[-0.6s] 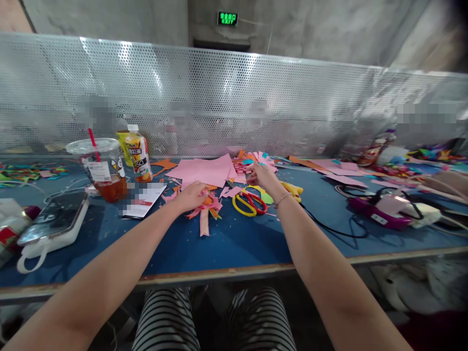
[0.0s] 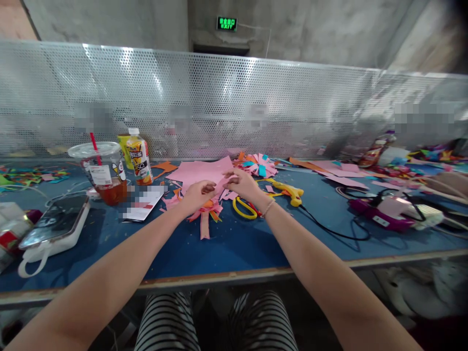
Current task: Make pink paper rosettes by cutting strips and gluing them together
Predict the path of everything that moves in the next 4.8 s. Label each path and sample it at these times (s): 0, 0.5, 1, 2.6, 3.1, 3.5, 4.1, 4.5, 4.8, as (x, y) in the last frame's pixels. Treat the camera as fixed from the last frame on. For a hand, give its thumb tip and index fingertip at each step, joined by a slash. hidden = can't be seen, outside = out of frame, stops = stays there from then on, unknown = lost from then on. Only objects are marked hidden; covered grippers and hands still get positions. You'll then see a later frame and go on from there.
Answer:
yellow hot glue gun: (290, 191) (294, 176) (298, 163) (244, 170) (252, 168) (255, 188) (264, 194) stops
left hand: (216, 192)/(216, 189) (210, 188)/(207, 192) (210, 188)/(208, 190) (212, 189)/(208, 192) (211, 184)/(208, 186) (213, 185)/(208, 182) stops

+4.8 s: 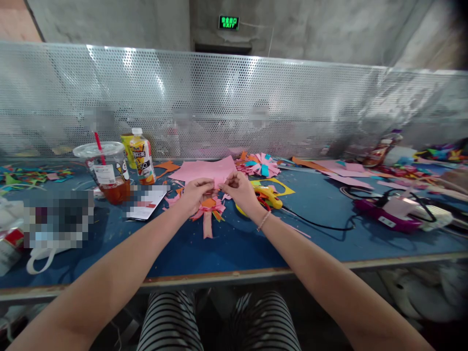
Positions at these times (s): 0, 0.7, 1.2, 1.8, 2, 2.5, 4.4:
yellow hot glue gun: (268, 193) (268, 193) (268, 193) (268, 193) (268, 193) (268, 193) (262, 165)
right hand: (219, 185)/(229, 181) (220, 184)/(225, 179) (219, 184)/(222, 184) (220, 184)/(224, 184) (221, 183)/(224, 183) (223, 182)/(227, 182) (262, 168)/(266, 176)

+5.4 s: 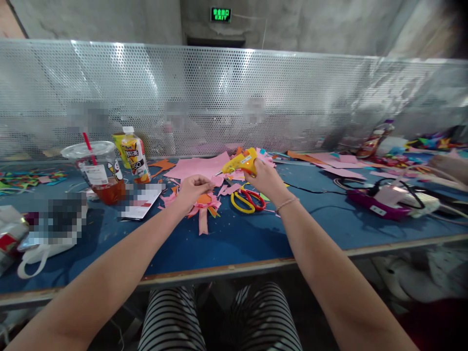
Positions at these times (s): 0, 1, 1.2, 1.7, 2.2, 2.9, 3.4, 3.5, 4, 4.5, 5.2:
yellow hot glue gun: (242, 162) (292, 180) (303, 184) stops
pink rosette with orange center: (204, 200) (204, 200) (204, 200) (204, 200) (206, 197) (207, 185) stops
small pink paper strip: (216, 179) (212, 175) (209, 171) (203, 168) (217, 177) hidden hidden hidden hidden hidden hidden
left hand: (215, 184)/(210, 183) (210, 180)/(206, 180) (207, 177)/(203, 177) (204, 174)/(200, 175) (202, 197)/(199, 191) (204, 181)/(200, 173) stops

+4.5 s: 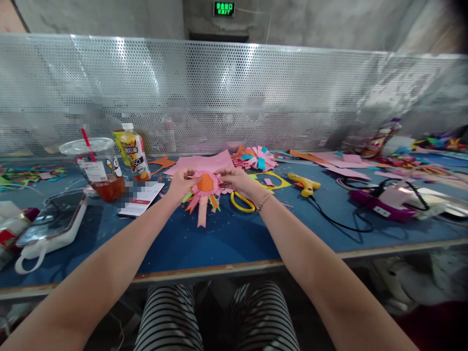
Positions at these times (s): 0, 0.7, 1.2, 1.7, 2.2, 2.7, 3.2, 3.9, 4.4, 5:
pink rosette with orange center: (205, 182) (207, 181) (208, 176) (207, 175) (206, 177) (207, 177) (207, 178) (203, 171) stops
left hand: (202, 179)/(197, 174) (200, 176)/(198, 173) (198, 178)/(201, 182) (194, 178)/(200, 181) (195, 176)/(202, 179) (197, 177)/(201, 180) (195, 178)/(201, 180) (200, 173)/(195, 174) (200, 173)/(196, 175) (201, 168)/(198, 168)
right hand: (219, 180)/(215, 174) (218, 176)/(215, 171) (222, 175)/(215, 174) (218, 178)/(212, 178) (218, 180)/(214, 176) (220, 180)/(214, 178) (220, 179)/(217, 177) (222, 167)/(221, 171) (217, 177)/(218, 174) (222, 166)/(213, 177)

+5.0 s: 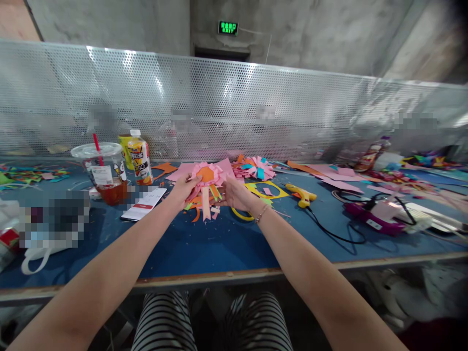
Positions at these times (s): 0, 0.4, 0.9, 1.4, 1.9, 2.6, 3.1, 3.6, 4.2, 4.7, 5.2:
pink rosette with orange center: (206, 175) (209, 179) (210, 179) (213, 183) (212, 184) (206, 199) (205, 203) stops
rectangular pink paper piece: hidden hidden hidden hidden hidden hidden hidden hidden (216, 190) (213, 189) (191, 170)
left hand: (205, 176)/(201, 175) (209, 184)/(204, 179) (211, 189)/(205, 179) (212, 193)/(207, 182) (211, 190)/(207, 183) (206, 195)/(202, 194) (196, 199)/(199, 193) (196, 191)/(199, 188) (208, 193)/(209, 193) (211, 195)/(208, 194) (194, 178)/(192, 178)
right hand: (225, 174)/(215, 185) (214, 190)/(215, 184) (218, 182)/(221, 183) (223, 175)/(224, 181) (222, 176)/(225, 181) (224, 187)/(226, 191) (232, 198)/(227, 192) (233, 185)/(229, 179) (223, 186)/(223, 179) (218, 188)/(219, 187) (229, 186)/(229, 187)

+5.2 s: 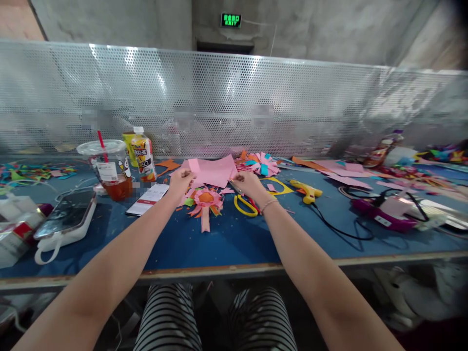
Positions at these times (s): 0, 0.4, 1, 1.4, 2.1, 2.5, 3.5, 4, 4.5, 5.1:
red and yellow scissors: (247, 204) (247, 204) (247, 204) (247, 204) (247, 204) (247, 204) (250, 204) (247, 192) (244, 185) (238, 173)
rectangular pink paper piece: (194, 167) (182, 160) (195, 182) hidden hidden hidden hidden (204, 176) (216, 181) (213, 178)
left hand: (197, 174)/(195, 175) (185, 166)/(185, 169) (196, 177)/(199, 177) (177, 200)/(183, 199) (178, 197)/(184, 196) (198, 191)/(203, 188) (195, 191)/(197, 191) (195, 177)/(197, 172) (209, 184)/(209, 177) (210, 177)/(206, 179)
right hand: (233, 183)/(233, 183) (235, 191)/(234, 189) (225, 182)/(225, 185) (214, 207)/(213, 203) (239, 186)/(237, 188) (246, 189)/(248, 183) (246, 207)/(248, 203) (247, 198)/(248, 198) unknown

